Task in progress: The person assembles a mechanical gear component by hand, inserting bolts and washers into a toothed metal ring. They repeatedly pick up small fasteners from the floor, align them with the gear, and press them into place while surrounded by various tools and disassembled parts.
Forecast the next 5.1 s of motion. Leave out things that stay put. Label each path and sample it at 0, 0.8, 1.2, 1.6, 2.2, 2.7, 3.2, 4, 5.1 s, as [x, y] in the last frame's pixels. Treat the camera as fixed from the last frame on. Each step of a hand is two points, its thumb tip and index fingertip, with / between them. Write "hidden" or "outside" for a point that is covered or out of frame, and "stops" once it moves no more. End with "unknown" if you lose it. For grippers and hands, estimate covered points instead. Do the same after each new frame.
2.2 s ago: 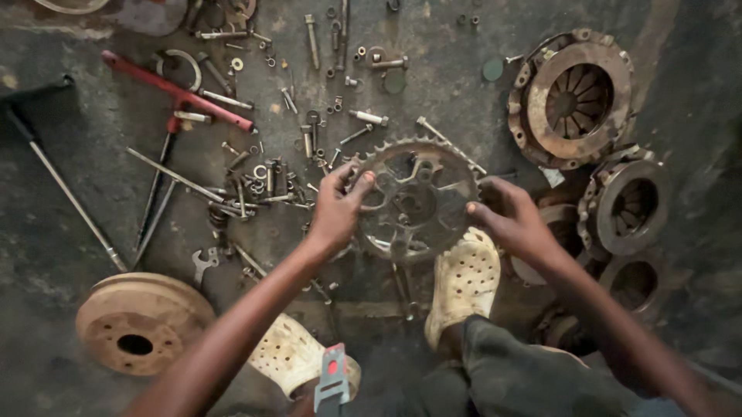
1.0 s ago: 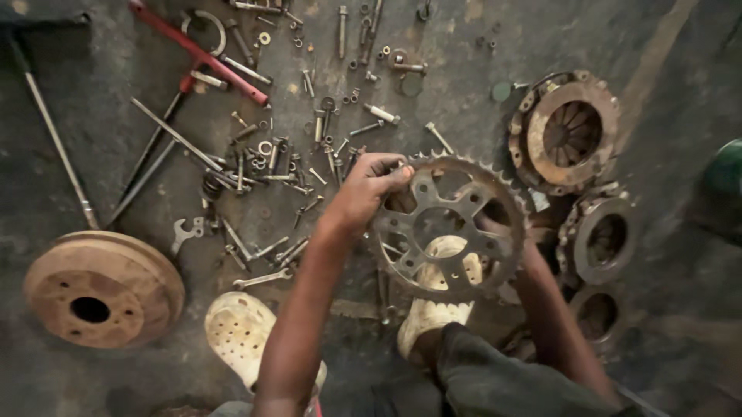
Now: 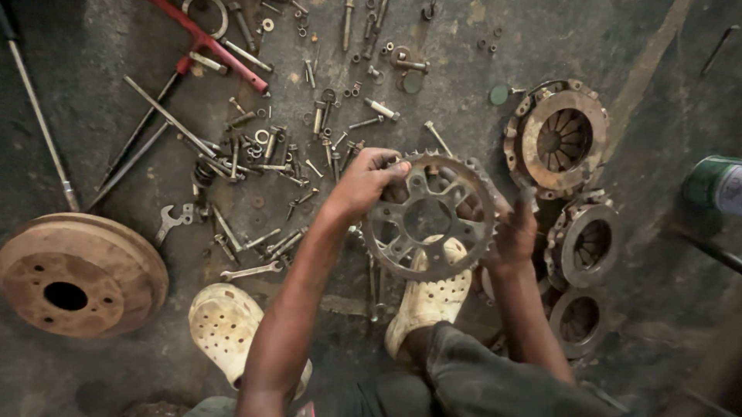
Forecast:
toothed metal sprocket: [427, 217] [435, 219] [352, 153] [280, 205] [279, 229] [281, 218] stops
dark steel bolt: hidden hidden hidden [480, 76] [384, 10] [415, 61] [428, 114] [434, 91] [425, 97]
silver steel bolt: hidden hidden hidden hidden hidden hidden [407, 114] [420, 97] [415, 104]
left hand: [408, 167]/[407, 180] [405, 164]/[407, 178] [288, 114]/[295, 130] [275, 154]/[277, 157] [298, 206]/[289, 186] [363, 91]/[354, 75] [407, 96]/[407, 89] [415, 107]/[420, 101] [411, 111]/[414, 103]
right hand: [533, 193]/[478, 187] [468, 181]/[454, 181] [542, 153]/[533, 140] [472, 104]/[458, 102] outside [420, 50]/[424, 44] [439, 102]/[428, 100] [432, 115]/[430, 92] [426, 121]/[424, 101]

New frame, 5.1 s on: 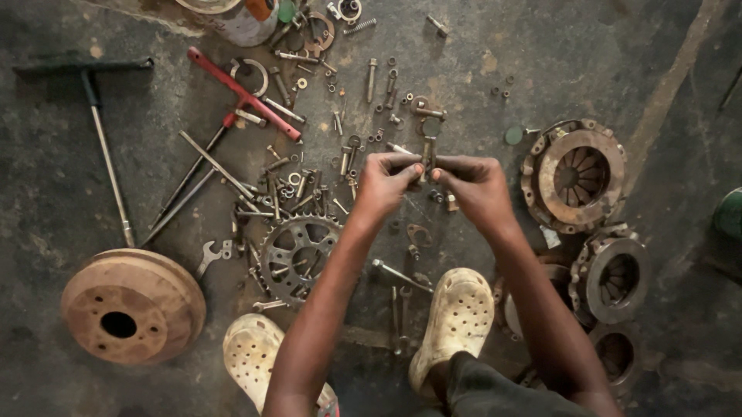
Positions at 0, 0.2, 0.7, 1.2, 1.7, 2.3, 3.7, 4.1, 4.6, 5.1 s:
toothed metal sprocket: [304, 259] [304, 259] [304, 259] [304, 259] [304, 259] [304, 259] [311, 265] [324, 265] [328, 265] [321, 260]
dark steel bolt: [432, 155] [432, 155] [450, 183] [358, 276] [347, 262] [348, 258] [340, 255] [358, 252] stops
silver steel bolt: [424, 160] [424, 161] [393, 167] [280, 313] [297, 318] [302, 301] [305, 295] [308, 297] [306, 296] [294, 289]
left hand: [421, 166]/[424, 159] [421, 166]/[422, 160] [392, 172]/[387, 149] [275, 320]/[280, 294] [297, 318]/[306, 307] [300, 320]/[313, 311] [302, 293]/[278, 280] [309, 298]/[282, 274] [303, 302]/[283, 269] [293, 289]/[282, 260]
right hand: [434, 176]/[432, 158] [436, 175]/[432, 161] [448, 204]/[444, 193] [361, 289]/[354, 269] [361, 283]/[349, 267] [360, 279]/[348, 264] [340, 263]/[355, 231] [355, 254]/[366, 246] [357, 256]/[358, 242] [367, 252]/[364, 231]

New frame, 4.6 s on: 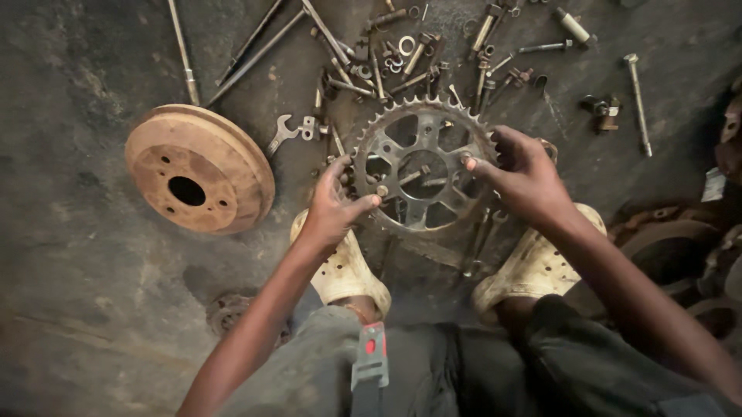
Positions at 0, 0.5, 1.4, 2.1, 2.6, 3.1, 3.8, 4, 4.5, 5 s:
toothed metal sprocket: [423, 166] [409, 154] [413, 145] stops
dark steel bolt: [466, 159] [455, 156] [446, 146] hidden hidden hidden hidden hidden hidden hidden
silver steel bolt: [381, 191] [370, 181] [370, 178] [498, 134] [602, 99] [658, 109] [695, 116] [689, 120] [705, 114] [621, 94]
long hex coupling nut: [589, 104] [589, 104] [589, 104] [589, 104] [654, 127] [687, 133] outside [731, 133] [682, 137] [673, 163]
left hand: [378, 199]/[358, 152] [367, 180]/[363, 143] [362, 180]/[362, 165] [380, 224]/[417, 203] [635, 116]/[629, 107] [676, 137]/[691, 118] [731, 140]/outside [720, 131]/outside [703, 111]/[715, 90] [655, 117]/[647, 110]
right hand: [465, 163]/[467, 144] [468, 158]/[470, 129] [453, 167]/[451, 147] [640, 150]/[660, 134] [667, 145]/[696, 122] outside outside outside [691, 152]/[696, 111] [683, 184]/[676, 140]

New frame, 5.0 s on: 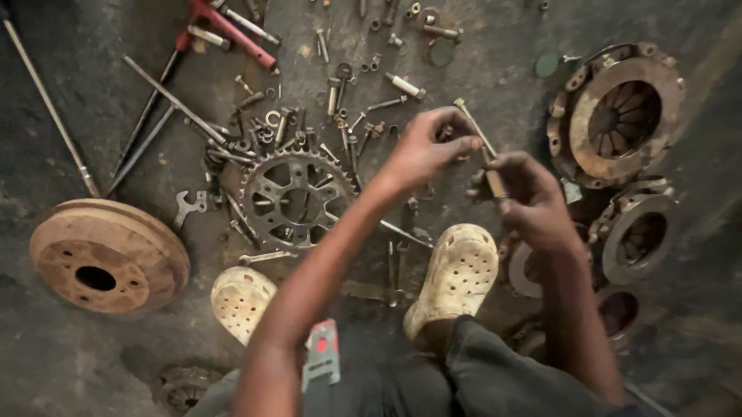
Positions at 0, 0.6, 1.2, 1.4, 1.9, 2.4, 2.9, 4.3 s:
silver steel bolt: [448, 132] [453, 149] [459, 168] [468, 169] [453, 183] [463, 158] [478, 146] [472, 143]
long hex coupling nut: [495, 183] [506, 177] [484, 179] [495, 172] [491, 171] [488, 173] [521, 155] [492, 132]
left hand: [476, 146]/[473, 141] [412, 219]/[426, 197] [485, 190]/[477, 176] [486, 177]/[481, 176] [471, 154]/[477, 163] [449, 133]/[463, 134] [448, 135]/[479, 148] [462, 137]/[493, 126]
right hand: [498, 203]/[490, 165] [497, 184]/[495, 165] [488, 190]/[517, 161] [496, 187]/[516, 154] [500, 187]/[506, 167] [495, 193]/[505, 167] [521, 177]/[533, 152] [511, 154]/[514, 129]

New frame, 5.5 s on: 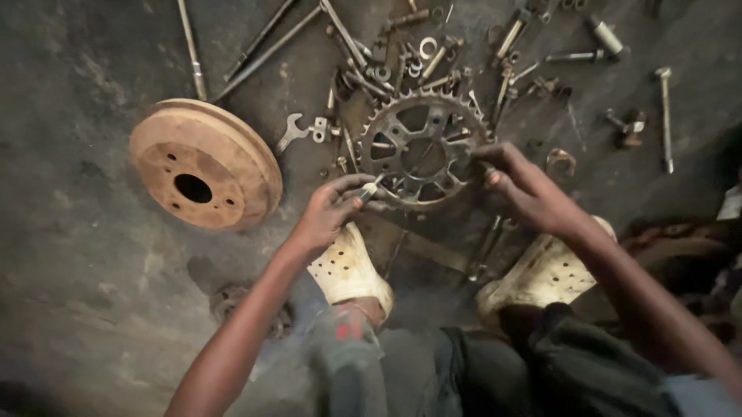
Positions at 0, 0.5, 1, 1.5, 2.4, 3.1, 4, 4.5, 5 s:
toothed metal sprocket: [422, 153] [422, 153] [422, 153] [423, 151] outside outside outside outside outside
dark steel bolt: [486, 168] [483, 165] [463, 159] [469, 170] outside outside outside outside outside
silver steel bolt: [376, 183] [377, 178] [377, 170] [385, 174] outside outside outside outside outside
long hex coupling nut: [365, 193] [371, 188] [366, 174] [433, 187] outside hidden hidden hidden hidden
left hand: [363, 202]/[372, 182] [367, 195]/[374, 176] [366, 177]/[350, 156] [390, 182]/[358, 153] outside outside outside outside outside
right hand: [485, 176]/[474, 156] [486, 176]/[474, 157] [469, 170]/[494, 139] [471, 178]/[491, 135] outside outside outside outside outside

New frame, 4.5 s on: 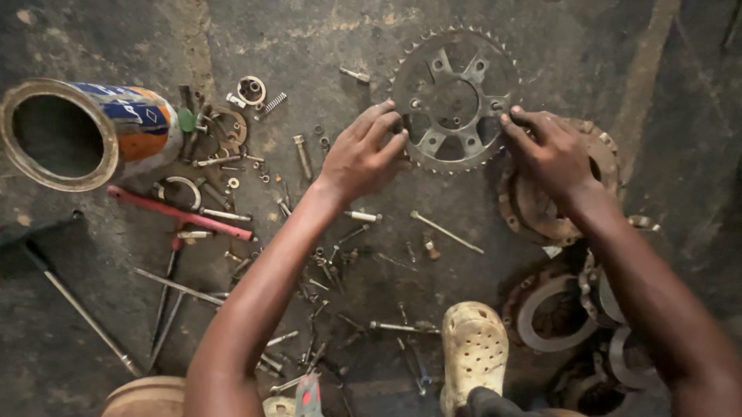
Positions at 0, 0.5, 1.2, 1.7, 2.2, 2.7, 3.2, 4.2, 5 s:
toothed metal sprocket: [453, 100] [456, 100] [451, 102] [452, 106] [435, 129] [404, 199] [402, 199] [429, 175] [426, 176]
dark steel bolt: [496, 107] [499, 107] [493, 107] [494, 111] [476, 134] [440, 195] [439, 198] [468, 179] [466, 184]
silver steel bolt: [414, 104] [416, 102] [410, 102] [410, 107] [395, 127] [365, 206] [366, 200] [389, 176] [388, 174]
left hand: [404, 166]/[403, 135] [400, 109]/[376, 87] [403, 94]/[390, 112] [401, 97]/[393, 108] [387, 117]/[390, 128] [357, 202]/[362, 204] [358, 199]/[362, 196] [382, 176]/[380, 173] [371, 177]/[367, 169]
right hand: [513, 137]/[503, 118] [512, 141]/[510, 122] [511, 113]/[512, 101] [510, 100]/[506, 92] [486, 124]/[484, 136] [450, 187]/[448, 195] [449, 198]/[447, 190] [474, 177]/[476, 162] [483, 183]/[487, 162]

